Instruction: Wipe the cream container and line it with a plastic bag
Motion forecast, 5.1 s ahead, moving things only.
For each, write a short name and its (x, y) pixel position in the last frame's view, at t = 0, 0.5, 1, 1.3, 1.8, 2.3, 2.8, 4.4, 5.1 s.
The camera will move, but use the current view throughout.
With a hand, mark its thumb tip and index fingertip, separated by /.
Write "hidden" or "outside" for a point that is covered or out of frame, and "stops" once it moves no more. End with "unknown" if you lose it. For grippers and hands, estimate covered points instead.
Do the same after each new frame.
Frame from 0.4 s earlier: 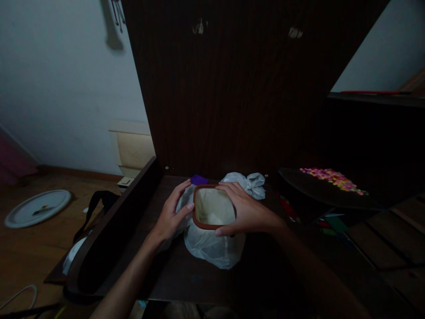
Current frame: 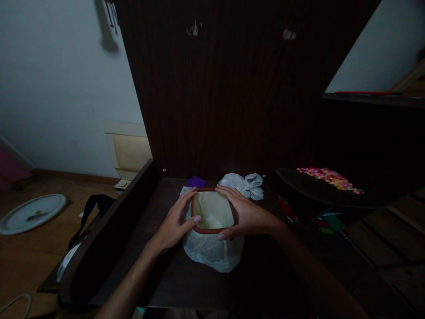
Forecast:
white plastic liner bag: (213, 249) (214, 250) (215, 250) (215, 251) (211, 247) (211, 239) (212, 237) hidden hidden
left hand: (199, 216)/(198, 193) (202, 228)/(198, 192) (202, 228)/(197, 195) (201, 229)/(197, 195) (208, 253)/(188, 196) (182, 240)/(188, 209) (170, 221)/(183, 211) unknown
right hand: (220, 243)/(213, 189) (231, 234)/(221, 187) (231, 236)/(221, 189) (231, 236)/(222, 190) (228, 241)/(224, 197) (240, 226)/(230, 221) (242, 212)/(237, 205) unknown

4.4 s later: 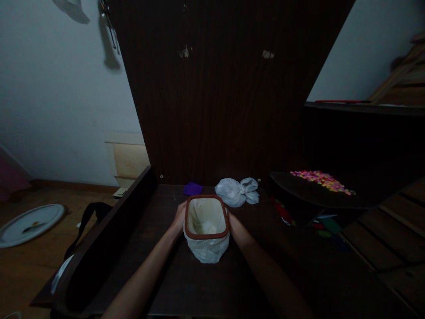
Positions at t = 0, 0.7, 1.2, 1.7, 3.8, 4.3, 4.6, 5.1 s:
brown square rim ring: hidden hidden (205, 220) (204, 220) (204, 221) (205, 222) (200, 221) (165, 211)
cream container: hidden hidden (206, 231) (204, 228) (203, 230) (205, 232) (201, 231) (167, 219)
white plastic liner bag: hidden hidden (208, 254) (204, 250) (204, 251) (208, 252) (205, 251) (172, 233)

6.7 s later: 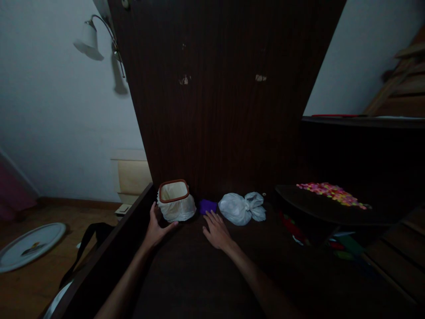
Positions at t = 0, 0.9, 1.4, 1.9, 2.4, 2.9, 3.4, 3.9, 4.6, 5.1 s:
left hand: (176, 221)/(156, 201) (183, 227)/(185, 216) (180, 229)/(181, 223) (184, 225)/(188, 220) (178, 225)/(180, 227) (182, 231)/(184, 230) (188, 234)/(187, 239) (190, 244)/(195, 237) (208, 254)/(211, 235) (206, 262)/(210, 241)
right hand: (204, 228)/(203, 217) (203, 228)/(203, 216) (203, 228)/(203, 216) (203, 228)/(203, 216) (203, 228)/(203, 215) (202, 228)/(203, 215) (203, 228)/(206, 214) (211, 243)/(210, 226) (222, 258)/(218, 239) (224, 257)/(220, 240)

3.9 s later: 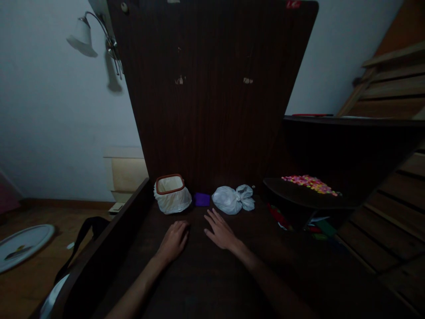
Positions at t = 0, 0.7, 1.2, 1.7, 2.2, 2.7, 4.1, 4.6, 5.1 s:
left hand: (186, 232)/(191, 226) (203, 240)/(205, 224) (201, 247)/(204, 229) stops
right hand: (205, 231)/(204, 217) (215, 243)/(212, 228) (217, 242)/(213, 229) unknown

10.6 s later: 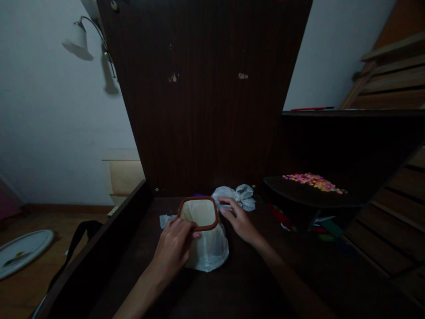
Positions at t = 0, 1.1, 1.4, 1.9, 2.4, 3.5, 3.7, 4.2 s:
brown square rim ring: (199, 214) (212, 221) (212, 220) (212, 217) (212, 217) (256, 213) (266, 239) (262, 247)
cream container: (201, 229) (213, 234) (213, 233) stops
white plastic liner bag: (207, 247) (220, 259) (221, 257) (222, 256) (223, 257) (218, 256) (216, 255) (210, 249)
left hand: (194, 231)/(196, 233) (209, 244)/(214, 248) (208, 241)/(212, 247) (214, 241)/(214, 243) (213, 241)/(216, 241) (210, 245)/(212, 223) (200, 244)/(207, 239) (196, 229)/(200, 227)
right hand: (221, 209)/(217, 201) (218, 202)/(213, 203) (217, 201)/(214, 202) (216, 196)/(212, 198) (216, 198)/(211, 199) (252, 196)/(250, 196) (263, 218)/(260, 219) (257, 227)/(252, 224)

